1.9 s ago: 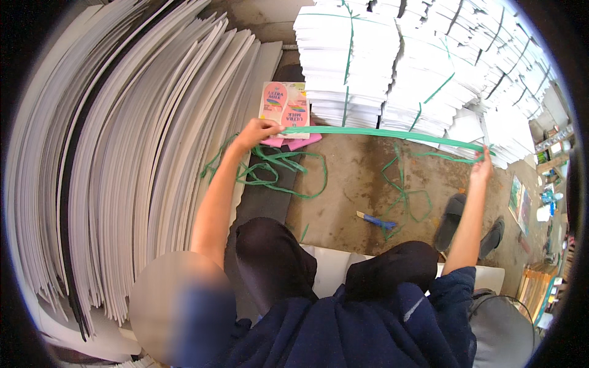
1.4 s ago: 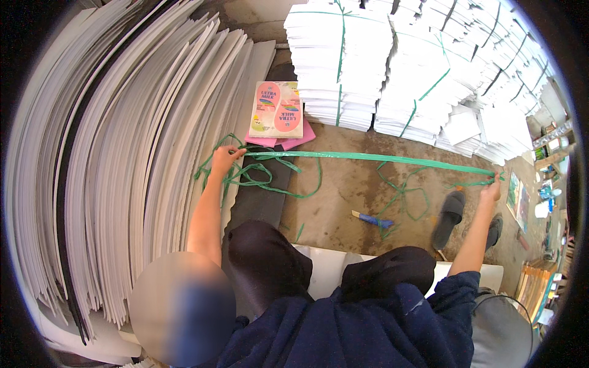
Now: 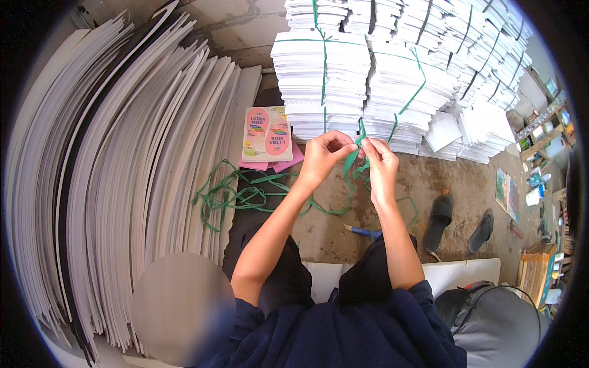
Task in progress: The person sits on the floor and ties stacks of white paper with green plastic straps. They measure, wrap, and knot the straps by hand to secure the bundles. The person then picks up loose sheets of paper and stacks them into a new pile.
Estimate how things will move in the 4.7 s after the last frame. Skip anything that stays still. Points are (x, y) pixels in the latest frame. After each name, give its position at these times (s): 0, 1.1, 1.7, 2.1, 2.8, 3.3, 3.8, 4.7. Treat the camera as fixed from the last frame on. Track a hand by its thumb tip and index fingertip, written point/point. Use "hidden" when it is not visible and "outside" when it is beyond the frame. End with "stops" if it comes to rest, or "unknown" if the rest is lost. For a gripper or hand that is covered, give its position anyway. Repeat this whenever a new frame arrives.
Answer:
green plastic strap: (359, 144) (361, 143) (360, 145) (361, 150) (332, 179) (335, 195) (347, 204) (262, 201)
left hand: (354, 148)/(350, 145) (358, 147)/(354, 142) (359, 149)/(354, 143) (360, 145)/(356, 142) (253, 178)/(254, 173) (297, 201)/(295, 192) (342, 214)/(340, 207) (202, 177)/(205, 174)
right hand: (365, 143)/(362, 142) (371, 141)/(370, 137) (367, 144)/(367, 140) (368, 144)/(369, 140) (412, 182)/(413, 179) (398, 189)/(400, 188) (353, 207)/(351, 209) (442, 221)/(443, 223)

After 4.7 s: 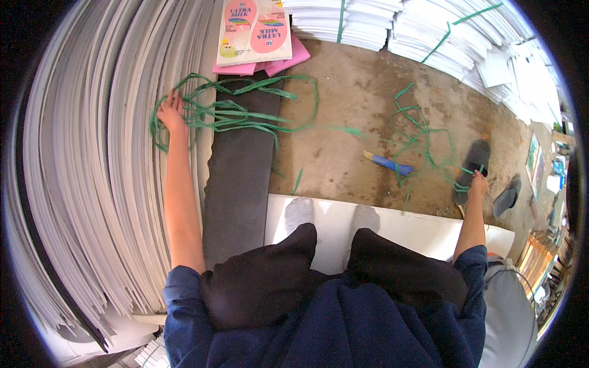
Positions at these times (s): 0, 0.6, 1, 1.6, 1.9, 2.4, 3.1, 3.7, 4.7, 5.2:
green plastic strap: (248, 118) (230, 84) (382, 111) (305, 93) (313, 46) (387, 82) (383, 86) (360, 124) (383, 98) (384, 102)
left hand: (166, 98)/(172, 93) (221, 69)/(215, 76) (368, 99)/(384, 112) (263, 41)/(270, 45) (307, 57)/(320, 66) (373, 99)/(375, 113) (379, 95)/(385, 91) (377, 112)/(379, 121) (372, 97)/(374, 107) (376, 96)/(376, 105)
right hand: (475, 169)/(475, 172) (471, 147)/(471, 147) (386, 120)/(379, 120) (394, 162)/(391, 164) (439, 117)/(435, 113) (394, 92)/(384, 88) (381, 102)/(375, 100) (388, 107)/(386, 80) (397, 95)/(408, 87) (397, 98)/(407, 87)

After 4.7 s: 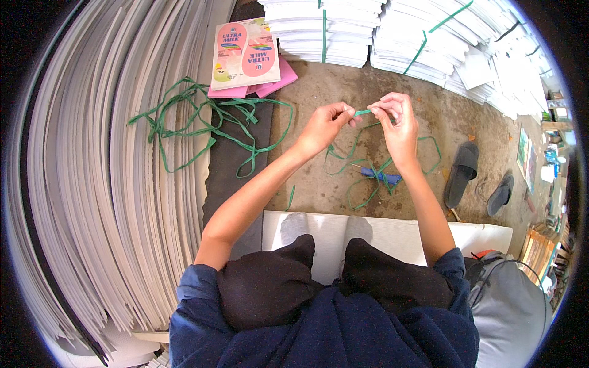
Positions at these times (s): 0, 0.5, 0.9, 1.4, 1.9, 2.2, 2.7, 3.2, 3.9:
green plastic strap: (363, 112) (363, 116) (371, 112) (350, 116) (336, 107) (342, 117) (358, 128) (355, 122) (357, 120)
left hand: (353, 112)/(356, 121) (356, 111)/(357, 120) (343, 118)/(346, 133) (326, 107)/(322, 122) (320, 107)/(319, 120) (324, 110)/(322, 122) (354, 133)/(357, 112) (341, 125)/(333, 120) (344, 122)/(340, 127)
right hand: (375, 108)/(385, 99) (375, 110)/(383, 99) (416, 93)/(430, 84) (374, 124)/(374, 108) (366, 113)/(370, 89) (360, 127)/(361, 133) (366, 128)/(374, 142) (377, 132)/(382, 138) (374, 123)/(379, 122)

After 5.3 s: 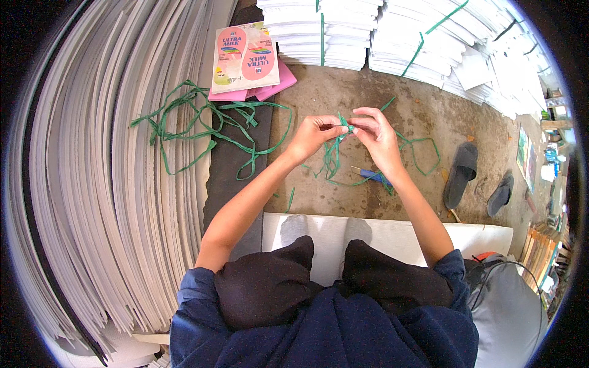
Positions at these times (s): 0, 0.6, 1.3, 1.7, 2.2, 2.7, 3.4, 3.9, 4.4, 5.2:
right hand: (356, 130)/(358, 113) (352, 132)/(358, 112) (354, 135)/(356, 116) (358, 135)/(364, 123) (352, 134)/(362, 113) (356, 136)/(366, 131) (360, 127)/(372, 118) (362, 129)/(375, 120) (360, 125)/(374, 117) (361, 134)/(372, 125)

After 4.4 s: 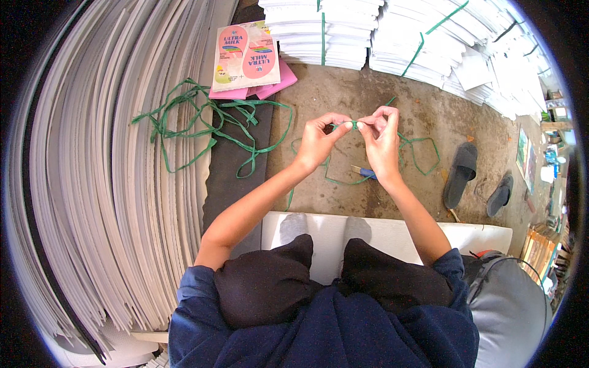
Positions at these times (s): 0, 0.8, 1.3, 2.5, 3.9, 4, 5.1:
green plastic strap: (354, 124) (356, 126) (359, 126) (363, 129) (336, 105) (341, 109) (346, 85)
left hand: (351, 128)/(351, 125) (350, 129)/(355, 127) (354, 131)/(354, 129) (346, 132)/(344, 132) (312, 117)/(312, 130) (305, 113)/(303, 126) (162, 84)/(153, 87)
right hand: (362, 124)/(376, 115) (363, 132)/(373, 124) (367, 126)/(383, 117) (381, 122)/(397, 120) (364, 131)/(358, 134) (372, 129)/(366, 134) (471, 120)/(471, 131)

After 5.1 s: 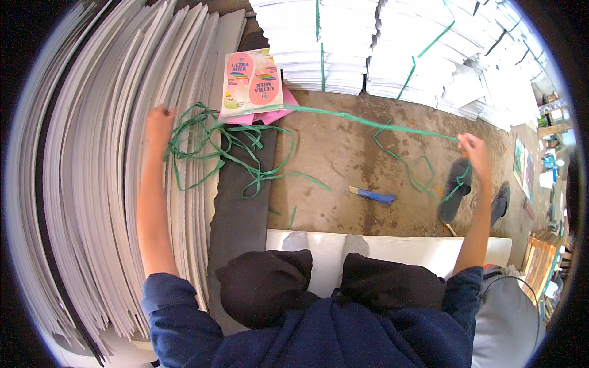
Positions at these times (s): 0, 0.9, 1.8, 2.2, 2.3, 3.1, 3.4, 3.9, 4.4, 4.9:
green plastic strap: (341, 115) (310, 129) (333, 149) (349, 157) (382, 152) (429, 144) (411, 152) (353, 154) (237, 133) (237, 133)
left hand: (175, 108)/(166, 110) (192, 137)/(191, 137) (251, 140)/(245, 144) (289, 141)/(287, 122) (354, 150)/(357, 133) (379, 131)/(373, 137) (404, 150)/(395, 152) (319, 144)/(317, 137) (328, 140)/(324, 115) (218, 195)/(218, 184)
right hand: (459, 138)/(460, 148) (460, 151)/(461, 159) (450, 163)/(451, 170) (423, 160)/(423, 164) (404, 161)/(405, 164) (532, 184)/(537, 191) (415, 162)/(422, 144) (422, 159)/(424, 159) (480, 192)/(477, 196) (464, 364)/(457, 365)

